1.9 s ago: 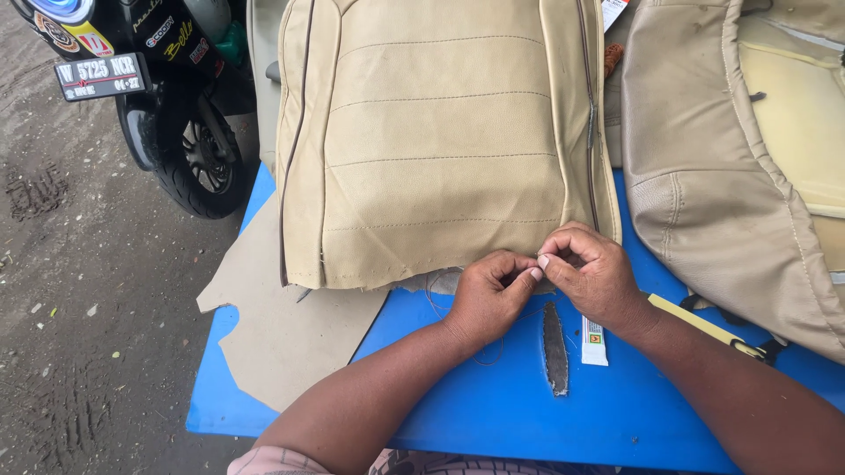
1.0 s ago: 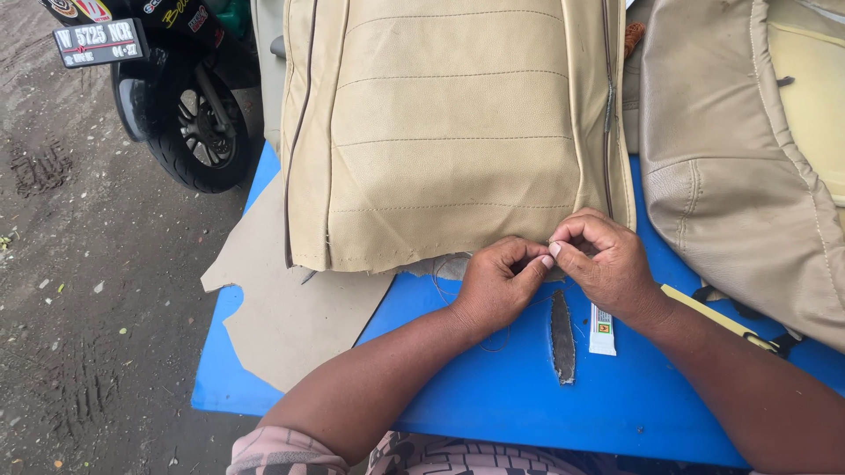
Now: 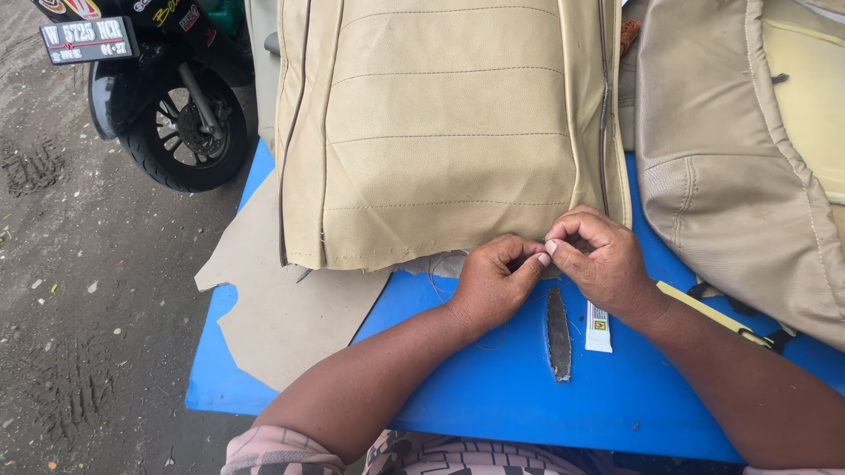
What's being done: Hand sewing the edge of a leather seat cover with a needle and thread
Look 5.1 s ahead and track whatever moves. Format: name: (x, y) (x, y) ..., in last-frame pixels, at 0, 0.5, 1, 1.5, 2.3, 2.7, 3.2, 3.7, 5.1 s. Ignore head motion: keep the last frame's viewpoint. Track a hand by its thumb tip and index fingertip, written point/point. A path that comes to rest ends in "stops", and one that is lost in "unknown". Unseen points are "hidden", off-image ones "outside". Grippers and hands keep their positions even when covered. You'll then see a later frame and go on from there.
right hand: (551, 237)/(553, 241) (552, 237)/(554, 242) (558, 234)/(560, 241) (555, 232)/(556, 236) (549, 235)/(549, 231) stops

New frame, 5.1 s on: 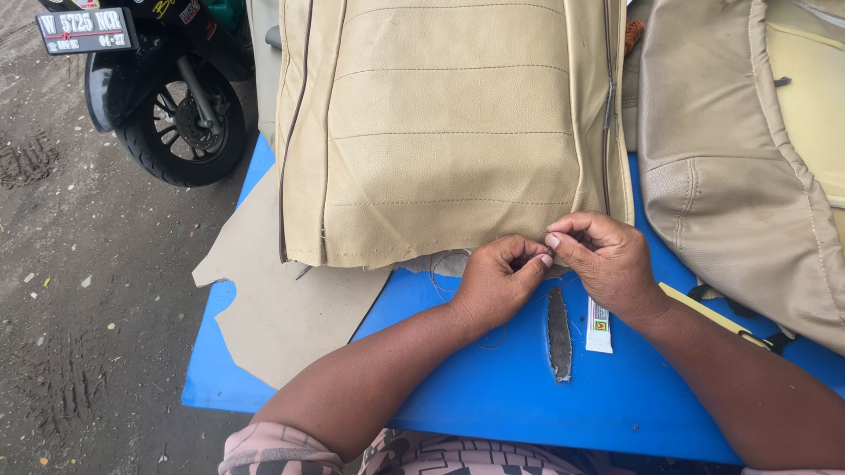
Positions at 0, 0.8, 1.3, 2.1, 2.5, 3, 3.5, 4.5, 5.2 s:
right hand: (550, 232)/(551, 227) (550, 234)/(552, 226) (554, 228)/(557, 222) (566, 222)/(567, 217) (552, 243)/(555, 241) (549, 237)/(549, 235) (545, 237)/(546, 233) (545, 237)/(548, 231) (553, 230)/(554, 224)

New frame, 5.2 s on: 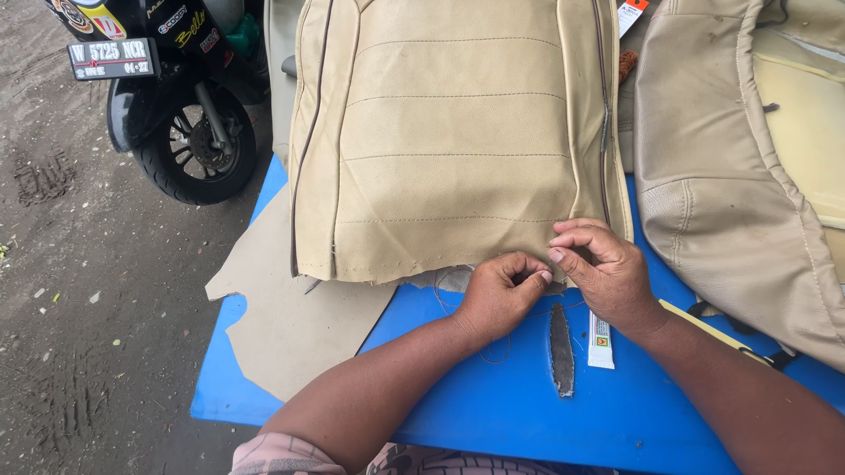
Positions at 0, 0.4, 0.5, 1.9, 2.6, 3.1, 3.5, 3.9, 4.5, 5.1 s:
thin brown thread: (495, 350) (496, 349) (496, 349) (496, 349) (496, 349) (496, 349) (496, 350) (497, 349) (496, 349) (518, 330)
right hand: (554, 248)/(554, 241) (551, 249)/(555, 242) (550, 250)/(555, 243) (545, 253)/(550, 247) (551, 251)/(554, 243) (554, 248)/(556, 242) (555, 246)/(559, 240) (555, 246)/(559, 240) (554, 246)/(557, 242) (672, 242)/(674, 235)

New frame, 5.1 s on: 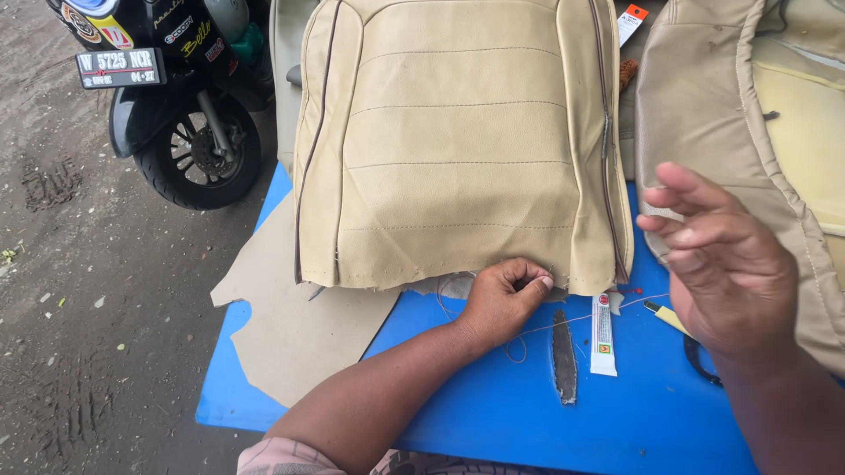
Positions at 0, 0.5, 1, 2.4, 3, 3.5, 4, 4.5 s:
right hand: (672, 251)/(675, 244) (590, 259)/(592, 253) (566, 234)/(568, 231) stops

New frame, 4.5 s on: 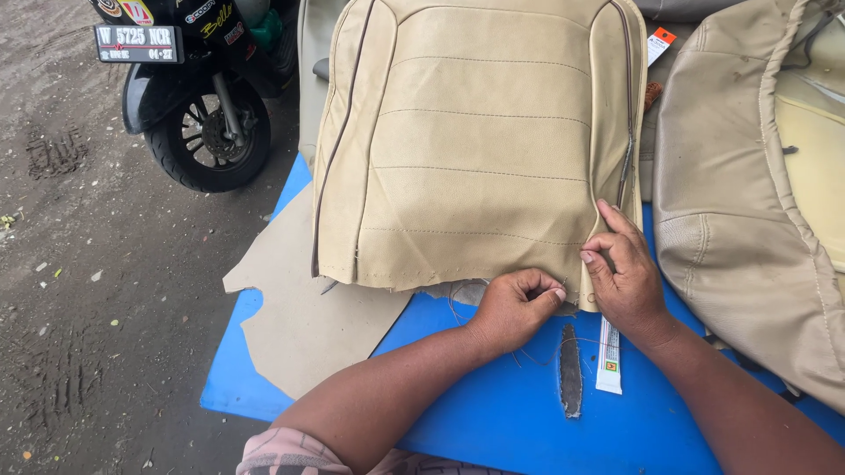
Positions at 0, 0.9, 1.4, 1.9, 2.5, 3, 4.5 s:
beige leather seat cover with brown piping: (481, 148) (482, 147) (546, 160) stops
sewing needle: (564, 289) (364, 149) (408, 179) (541, 165) (552, 168) (563, 191) (573, 183)
thin brown thread: (528, 352) (510, 340) (521, 353) (532, 363) (531, 352) (533, 349) (539, 344)
left hand: (558, 292)/(561, 295) (369, 164)/(366, 167) (410, 182)/(406, 193) (544, 144)/(551, 153) (559, 154)/(573, 144) (579, 171)/(581, 169) (573, 178)/(590, 168)
right hand: (584, 248)/(588, 247) (634, 224)/(636, 222) (709, 248)/(707, 256) (637, 155)/(634, 155) (593, 169)/(594, 165) (584, 175)/(588, 173) (607, 175)/(606, 177)

